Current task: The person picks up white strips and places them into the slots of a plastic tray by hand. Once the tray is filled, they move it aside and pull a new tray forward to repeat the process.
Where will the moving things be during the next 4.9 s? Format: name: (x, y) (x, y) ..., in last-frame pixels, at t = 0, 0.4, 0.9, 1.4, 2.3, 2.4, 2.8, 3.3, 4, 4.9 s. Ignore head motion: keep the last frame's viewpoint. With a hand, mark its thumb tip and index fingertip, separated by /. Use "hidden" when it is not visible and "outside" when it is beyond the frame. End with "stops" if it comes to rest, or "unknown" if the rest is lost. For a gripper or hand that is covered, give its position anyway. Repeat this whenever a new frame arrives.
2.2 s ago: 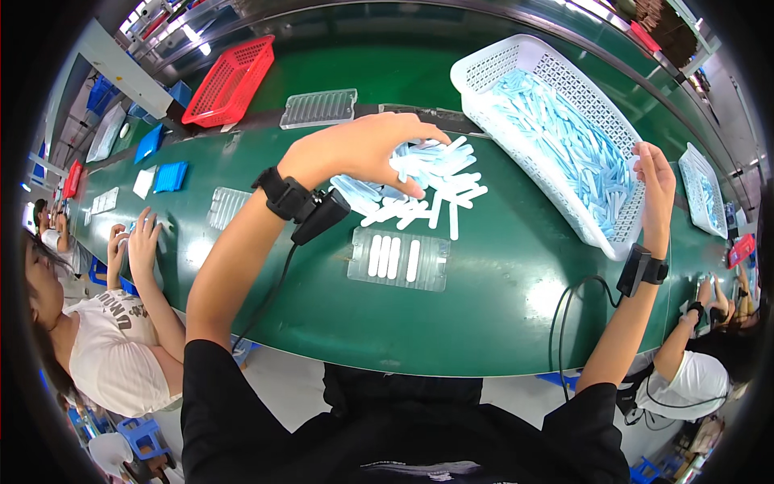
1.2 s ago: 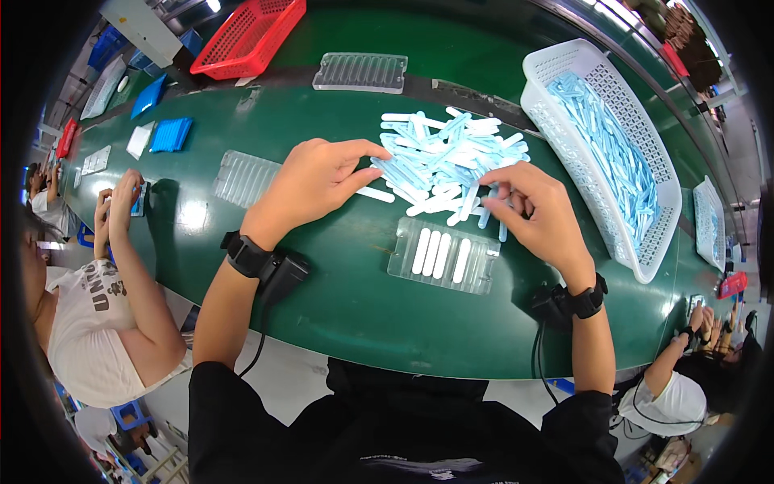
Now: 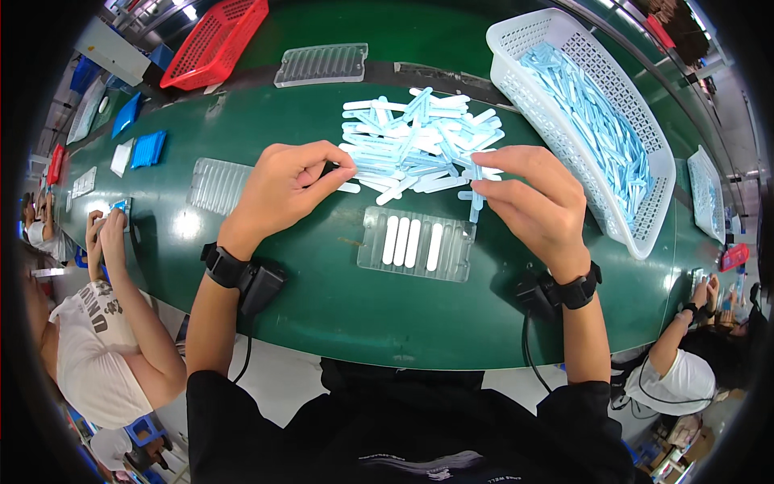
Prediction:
white and blue strip: hidden (349, 166) (360, 164) (372, 225) (370, 249) stops
white and blue strip: (476, 173) (478, 206) (461, 219) (443, 235) (436, 255) stops
white and blue strip: hidden hidden hidden hidden hidden (363, 158) (369, 161) (354, 148) (391, 215) (415, 253)
white and blue strip: hidden hidden (474, 195) (474, 195) (474, 195) (478, 195) (476, 194) (474, 203) (476, 193) (448, 260)
left hand: (344, 174)/(343, 166) (351, 179)/(346, 176) (345, 172)/(339, 168) (367, 248)/(366, 233) (360, 179)/(353, 167) (358, 165)/(349, 154) (354, 165)/(342, 164) (348, 152)/(340, 145) (391, 196)/(386, 189) (386, 301)/(407, 270)
right hand: (487, 191)/(487, 185) (492, 204)/(488, 195) (469, 231)/(475, 227) (462, 256)/(464, 247) (492, 213)/(493, 204) (504, 200)/(502, 188) (496, 201)/(497, 192) (491, 203)/(497, 198) (483, 204)/(486, 199) (471, 301)/(456, 283)

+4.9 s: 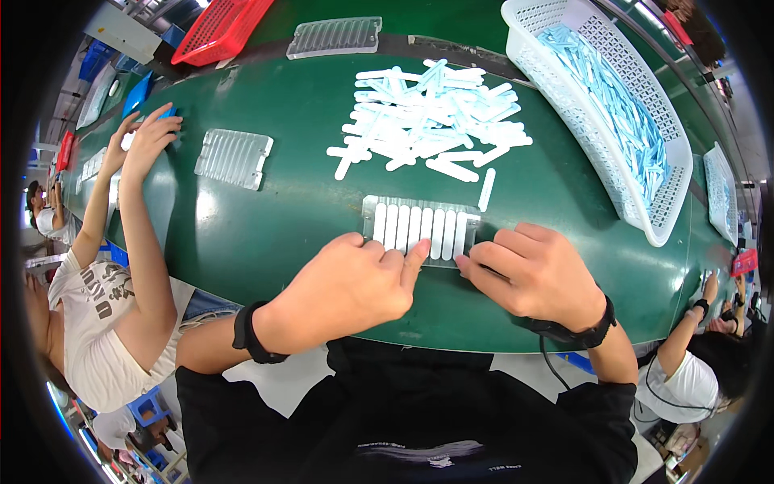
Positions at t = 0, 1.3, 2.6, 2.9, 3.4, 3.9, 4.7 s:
clear slotted plastic tray: (420, 231) (213, 102) stops
clear slotted plastic tray: (233, 159) (356, 273) (443, 221) stops
white and blue strip: (380, 224) (195, 104) (194, 103) (194, 103) (194, 103) (194, 103) hidden
white and blue strip: (449, 235) (221, 99) (221, 99) (221, 99) (221, 99) (221, 99) hidden
white and blue strip: (426, 227) (215, 100) (212, 100) (212, 100) (212, 100) (212, 100) hidden
white and blue strip: (460, 235) (232, 96) (226, 98) (226, 98) (226, 98) (226, 98) hidden
white and blue strip: hidden hidden hidden (366, 140) (381, 146) (402, 154) (418, 229)
white and blue strip: hidden hidden (455, 138) (452, 132) (483, 128) (508, 184) (465, 213)
left hand: (393, 276)/(417, 244) (403, 317)/(393, 277) (358, 113)/(350, 117) (377, 140)/(363, 137) (380, 152)/(366, 160) (394, 159)/(392, 155) (390, 272)/(415, 238)
right hand: (482, 280)/(467, 259) (222, 110)/(234, 60) (462, 147)/(464, 137) (467, 148)/(475, 145) (479, 130)/(480, 138) (516, 192)/(519, 203) (470, 269)/(470, 240)

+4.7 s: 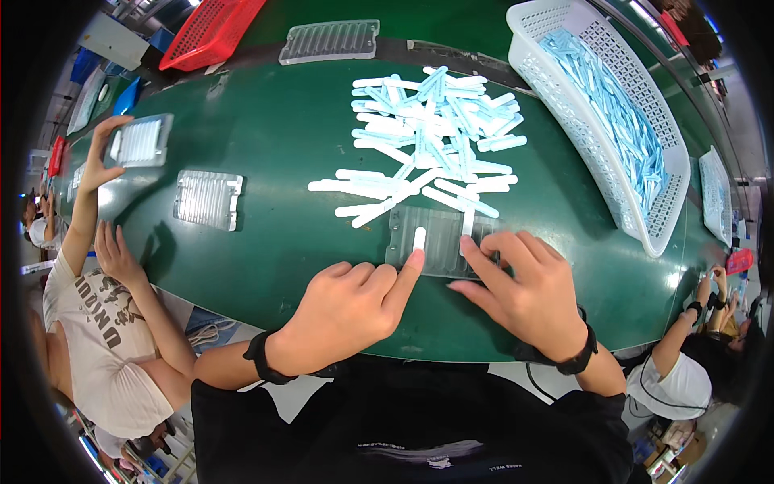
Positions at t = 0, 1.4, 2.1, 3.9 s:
white and blue strip: (467, 227) (455, 238) stops
white and blue strip: hidden (411, 135) (416, 147) (424, 233)
white and blue strip: hidden (462, 150) (521, 154) (473, 243)
left hand: (391, 284)/(417, 252) (407, 155)/(387, 154) (395, 156)/(394, 158) (383, 288)/(412, 247)
right hand: (470, 281)/(471, 254) (473, 168)/(486, 163) (524, 150)/(511, 163) (492, 277)/(483, 267)

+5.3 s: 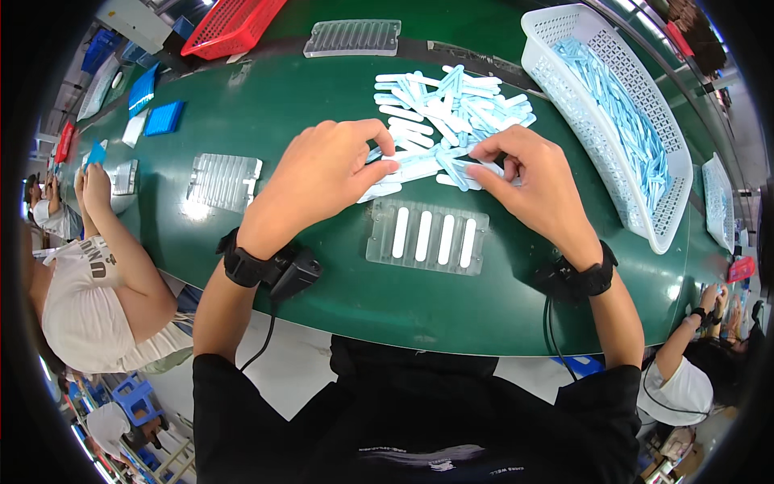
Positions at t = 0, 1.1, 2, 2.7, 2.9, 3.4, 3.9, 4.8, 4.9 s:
white and blue strip: (399, 161) (389, 138) (390, 223) (387, 234) stops
white and blue strip: (472, 166) (508, 183) (457, 235) stops
white and blue strip: hidden hidden hidden (411, 166) (407, 156) (390, 190) (411, 226) (410, 237) (409, 237)
white and blue strip: hidden hidden hidden (450, 162) (454, 160) (474, 181) (434, 230) (433, 241) (432, 240)
left hand: (390, 162)/(379, 156) (394, 149)/(396, 164) (382, 272)/(389, 222) (400, 173)/(388, 167) (396, 170)/(383, 168) (390, 204)/(381, 194) (402, 272)/(406, 240) (394, 279)/(395, 247) (367, 258)/(360, 223)
right hand: (479, 174)/(483, 161) (514, 199)/(515, 204) (474, 284)/(470, 257) (454, 165)/(456, 158) (469, 166)/(469, 159) (476, 183)/(473, 194) (466, 247)/(448, 233) (465, 278)/(453, 207) (460, 278)/(445, 207)

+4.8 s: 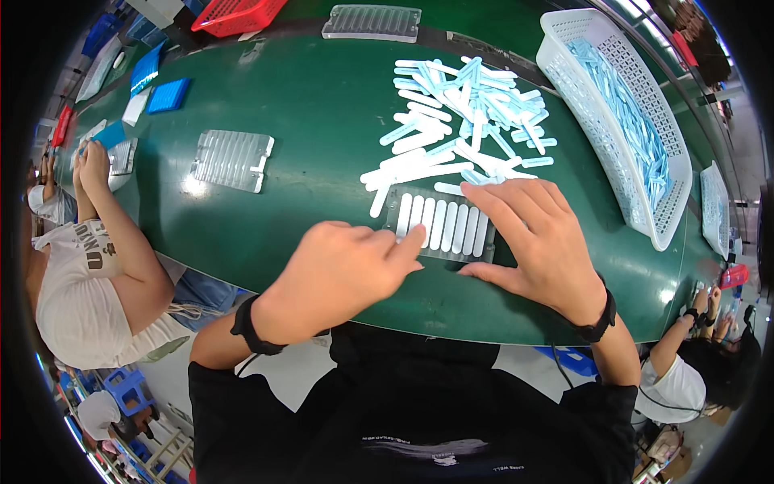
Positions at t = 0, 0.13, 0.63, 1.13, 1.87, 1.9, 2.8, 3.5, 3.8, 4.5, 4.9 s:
clear slotted plastic tray: (440, 225) (439, 223) (437, 204) (446, 211) (265, 87) (258, 86) (236, 84) stops
clear slotted plastic tray: (232, 161) (232, 161) (233, 160) (233, 158) (339, 238) (346, 240) (486, 225) (462, 227) stops
white and blue strip: (415, 215) (414, 219) (406, 196) (417, 204) (249, 85) (241, 85) (219, 82) stops
white and blue strip: (460, 229) (458, 226) (456, 204) (465, 214) (275, 85) (267, 83) (241, 82) stops
white and blue strip: (438, 225) (437, 224) (434, 200) (443, 210) (261, 85) (253, 83) (230, 82) stops
white and blue strip: (480, 232) (480, 231) (482, 210) (489, 220) hidden hidden (252, 82) stops
white and blue strip: (404, 214) (403, 217) (397, 195) (406, 202) (244, 85) (236, 85) (213, 82) stops
white and blue strip: (470, 230) (470, 229) (471, 207) (478, 218) (281, 85) (273, 83) (246, 82) stops
white and blue strip: (427, 221) (426, 222) (420, 198) (429, 206) (255, 85) (247, 83) (224, 82) stops
white and blue strip: (449, 226) (448, 225) (444, 201) (453, 212) (267, 85) (259, 83) (235, 82) stops
white and blue strip: hidden hidden hidden hidden hidden hidden hidden (379, 142) (400, 127) (448, 156) (448, 143)
left hand: (405, 265)/(408, 232) (380, 242)/(375, 206) (282, 182)/(251, 146) (277, 181)/(252, 146) (396, 283)/(382, 252) (402, 289)/(389, 255) (488, 261)/(502, 216) (378, 152)/(370, 140) (390, 134)/(371, 136) (431, 166)/(434, 161) (434, 157)/(445, 145)
right hand: (476, 265)/(470, 194) (472, 266)/(462, 193) (469, 240)/(464, 177) (474, 247)/(467, 175) (274, 112)/(286, 57) (267, 111)/(280, 56) (514, 73)/(498, 62) (511, 178)/(517, 159) (515, 179)/(515, 164) (542, 207)/(535, 184) (533, 201)/(530, 183)

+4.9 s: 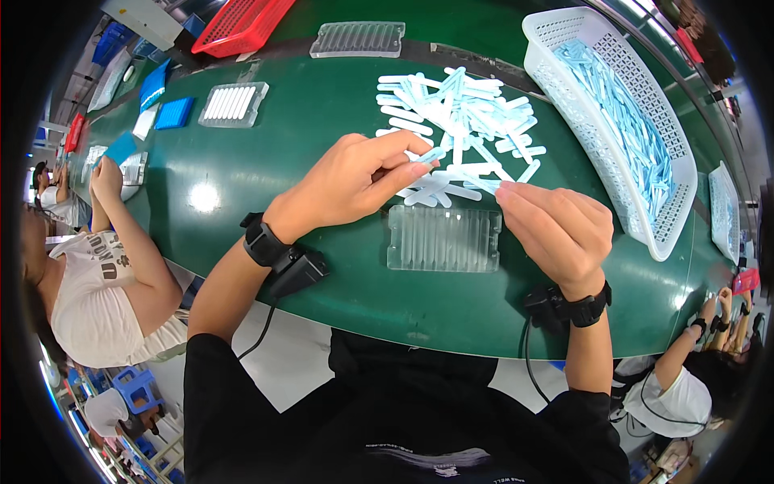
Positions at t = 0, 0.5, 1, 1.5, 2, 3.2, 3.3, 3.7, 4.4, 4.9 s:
white and blue strip: (428, 156) (432, 158) (437, 178) (434, 207) (428, 232) (428, 238) stops
white and blue strip: (486, 185) (483, 183) (475, 183) (452, 235) stops
white and blue strip: hidden hidden hidden hidden hidden (396, 160) (411, 163) (417, 138) (410, 167) (410, 213)
white and blue strip: hidden hidden hidden hidden hidden (484, 152) (484, 152) (484, 152) (487, 152) (458, 194)
left hand: (416, 170)/(427, 158) (416, 171)/(424, 162) (420, 180)/(423, 185) (428, 233)/(432, 202) (388, 272)/(421, 250) (400, 173)/(401, 161) (404, 170)/(403, 160) (409, 153)/(397, 153) (414, 166)/(410, 171) (412, 222)/(417, 203)
right hand: (515, 211)/(507, 193) (501, 200)/(506, 199) (485, 199)/(484, 191) (463, 234)/(455, 209) (473, 268)/(468, 250) (499, 195)/(503, 189) (498, 195)/(502, 189) (503, 190)/(512, 185) (499, 167)/(494, 149) (494, 218)/(490, 210)

